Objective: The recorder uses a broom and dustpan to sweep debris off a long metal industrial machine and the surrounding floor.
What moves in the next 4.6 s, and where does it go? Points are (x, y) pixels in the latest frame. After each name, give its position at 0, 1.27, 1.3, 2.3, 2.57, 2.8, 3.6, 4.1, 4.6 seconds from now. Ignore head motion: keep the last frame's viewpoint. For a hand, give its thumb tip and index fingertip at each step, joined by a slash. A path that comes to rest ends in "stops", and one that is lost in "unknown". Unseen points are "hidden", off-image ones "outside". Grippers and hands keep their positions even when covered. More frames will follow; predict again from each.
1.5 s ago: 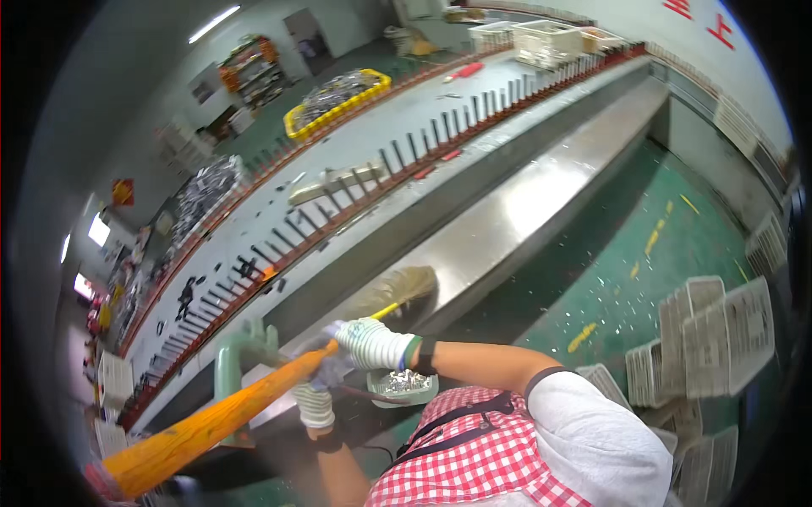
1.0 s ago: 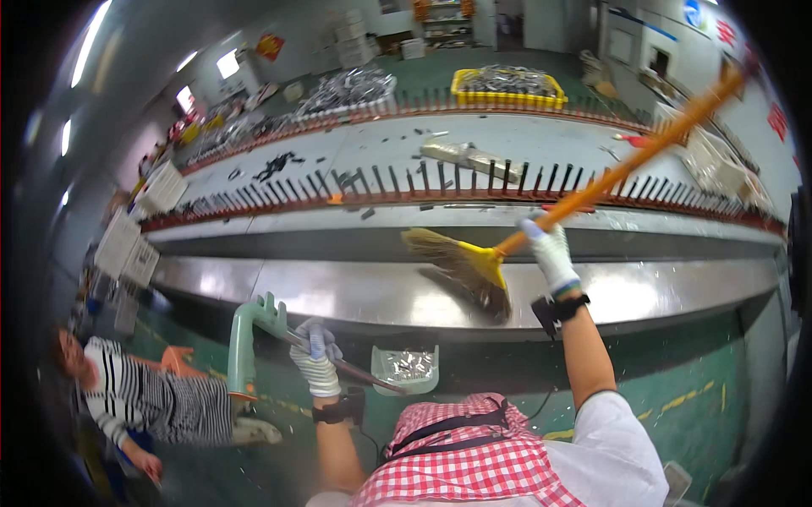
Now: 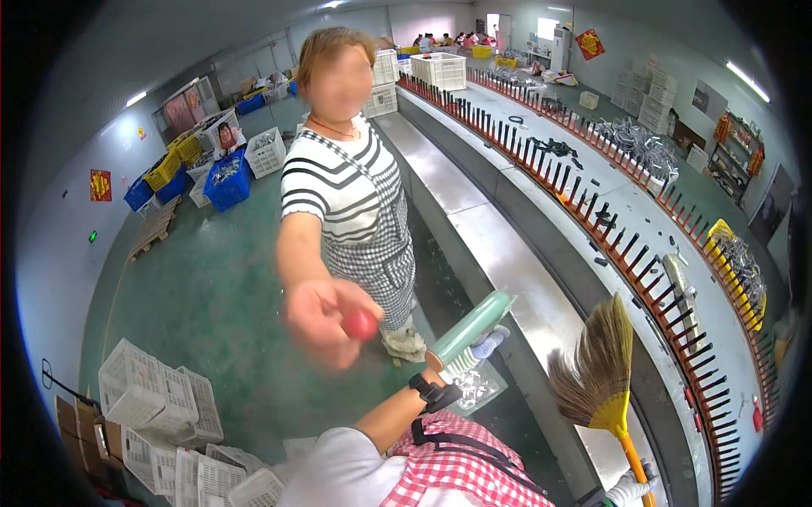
straw broom with orange handle: (615, 421) (640, 467) (638, 479) outside outside outside outside outside outside
green long-handled dustpan: (472, 380) (497, 361) (501, 362) (490, 342) (473, 349) (480, 348) (472, 360) (497, 340) (497, 340)
left hand: (499, 340)/(502, 330) (458, 289)/(463, 291) (459, 288)/(465, 289) (493, 308)/(493, 312) (471, 327)/(472, 316) (474, 337)/(472, 315) (426, 352)/(420, 340) (553, 387)/(551, 385) (673, 402)/(686, 392)

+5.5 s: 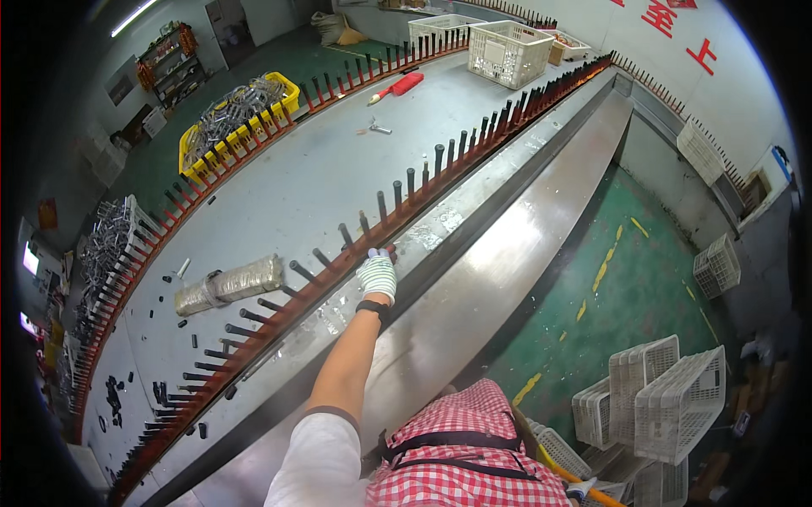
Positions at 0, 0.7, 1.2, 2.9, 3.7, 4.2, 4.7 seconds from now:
straw broom with orange handle: (556, 468) (619, 446) (572, 397) (434, 416) (485, 414) (378, 460) (514, 415)
pair of small red tools: (390, 255) (317, 346) (223, 411) (206, 434) stops
left hand: (385, 261)/(382, 253) (327, 353)/(312, 343) (231, 417)/(217, 409) (356, 494)/(346, 488) outside outside outside
right hand: (605, 473)/(593, 471) (607, 428)/(595, 428) (612, 408)/(602, 403) (574, 362)/(562, 366) (595, 381)/(567, 383) (477, 428)/(443, 427) (631, 406)/(602, 399)

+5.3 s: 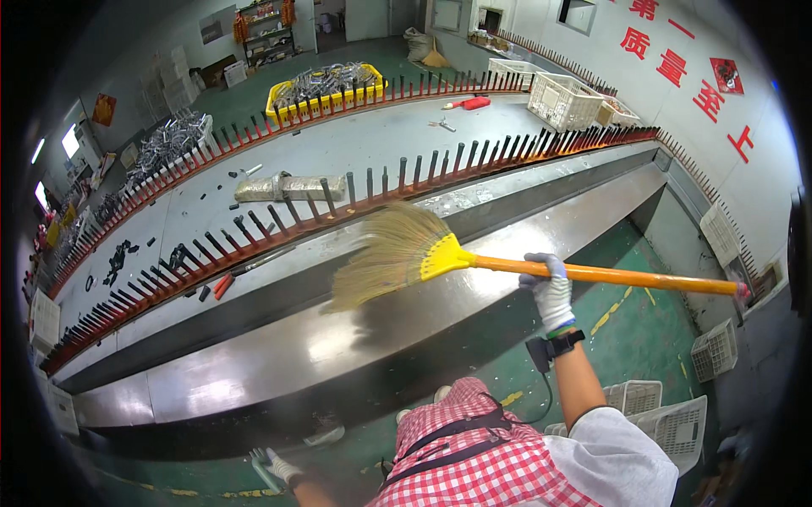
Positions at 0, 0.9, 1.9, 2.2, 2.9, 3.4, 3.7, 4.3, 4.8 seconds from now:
straw broom with orange handle: (480, 261) (522, 253) (575, 220) (551, 202) (601, 203) (611, 204) (658, 189) (681, 183) (662, 202)
green long-handled dustpan: (321, 432) (346, 429) (471, 373) (471, 367) (525, 335) (602, 276) (598, 270) (633, 240) (570, 309)
left hand: (267, 450)/(259, 457) (284, 462)/(267, 461) (385, 474)/(367, 480) (377, 438)/(355, 453) (451, 424)/(422, 427) (543, 338)/(517, 350) (547, 320)/(527, 328) (614, 271)/(604, 280) (510, 354)/(496, 357)
right hand: (555, 258)/(536, 257) (587, 258)/(568, 258) (620, 211)/(604, 215) (594, 194)/(577, 198) (642, 197)/(629, 201) (648, 199)/(635, 202) (693, 204)/(684, 202) (680, 181)/(680, 182) (665, 203)/(664, 202)

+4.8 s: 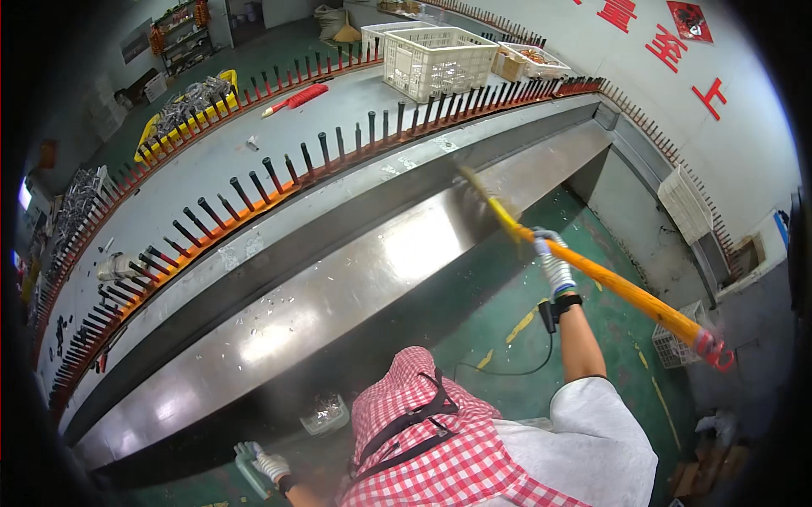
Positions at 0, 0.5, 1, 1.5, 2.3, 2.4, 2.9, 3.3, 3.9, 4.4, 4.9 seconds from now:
straw broom with orange handle: (530, 236) (470, 338) (629, 372) (606, 338) (657, 235) (656, 230) (653, 166) (638, 144) (628, 147) (615, 171) (638, 159)
green long-handled dustpan: (324, 413) (319, 415) (325, 416) hidden hidden hidden hidden hidden (519, 294) stops
left hand: (252, 449)/(245, 447) (270, 429)/(263, 423) (276, 428)/(271, 420) (399, 325)/(398, 321) (599, 241)/(592, 239) (600, 236)/(593, 233) (618, 193)/(609, 190) (650, 173)/(648, 178) (660, 186)/(655, 189) (670, 233)/(665, 235) (661, 208)/(657, 212)
right hand: (536, 238)/(534, 235) (511, 358)/(506, 349) (616, 362)/(620, 359) (613, 341)/(614, 339) (629, 249)/(629, 242) (630, 244)/(630, 236) (638, 172)/(637, 174) (628, 153)/(627, 156) (617, 162)/(617, 165) (608, 195)/(606, 199) (625, 175)/(625, 178)

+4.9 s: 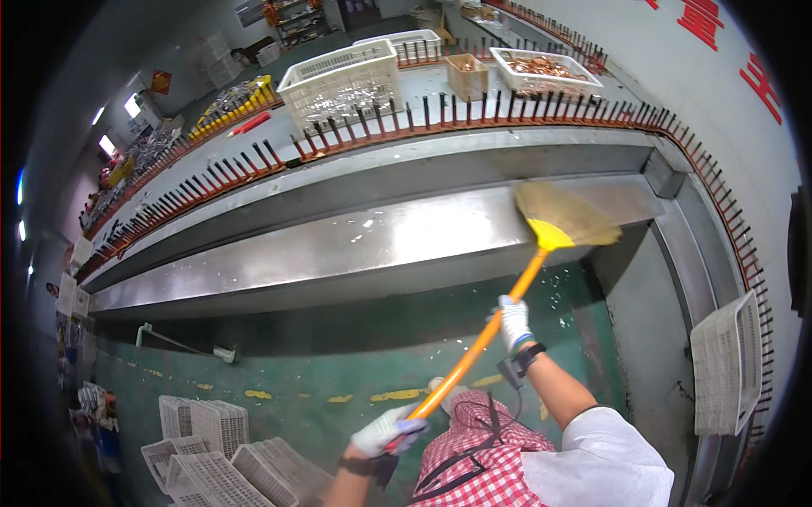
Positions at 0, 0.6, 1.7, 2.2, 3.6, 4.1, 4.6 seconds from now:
straw broom with orange handle: (533, 266) (394, 284) (179, 308) (151, 312) (158, 316) (257, 348) (509, 412)
left hand: (425, 424)/(429, 422) (285, 416)/(295, 402) (116, 392)/(122, 394) (102, 403)/(106, 409) (111, 407)/(117, 411) (161, 365)/(166, 369) (264, 375)/(286, 371)
right hand: (502, 296)/(504, 301) (400, 296)/(397, 310) (174, 331)/(175, 345) (137, 338)/(140, 345) (139, 343)/(141, 350) (246, 345)/(251, 345) (443, 386)/(447, 383)

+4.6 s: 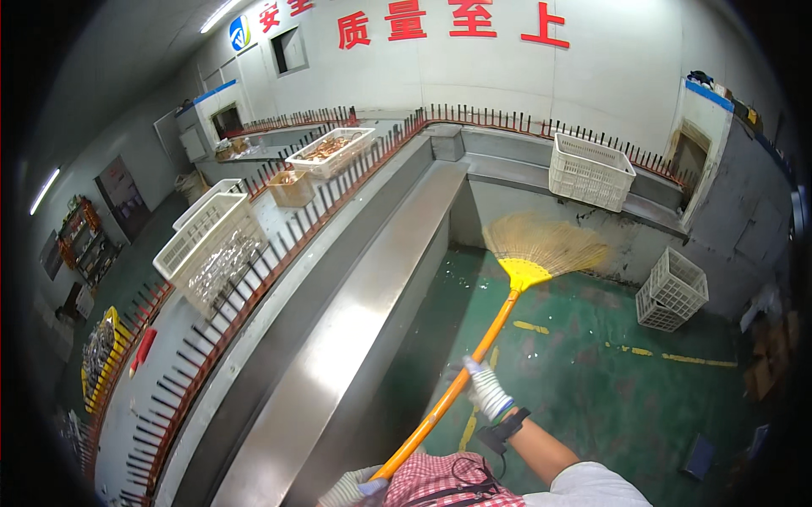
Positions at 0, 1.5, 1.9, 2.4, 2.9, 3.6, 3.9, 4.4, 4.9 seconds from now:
straw broom with orange handle: (506, 308) (439, 142) (424, 163) (419, 233) (377, 329) (279, 446) (272, 471) (277, 438) (226, 490)
left hand: (385, 483)/(389, 469) (440, 172)/(445, 179) (451, 216)/(458, 224) (521, 320)/(513, 324) (532, 461)/(510, 442) unknown
right hand: (467, 358)/(466, 359) (433, 159)/(435, 165) (412, 186)/(415, 194) (396, 263)/(401, 271) (353, 357)/(360, 368) (279, 474)/(288, 483) (283, 501)/outside (276, 417)/(287, 427) outside

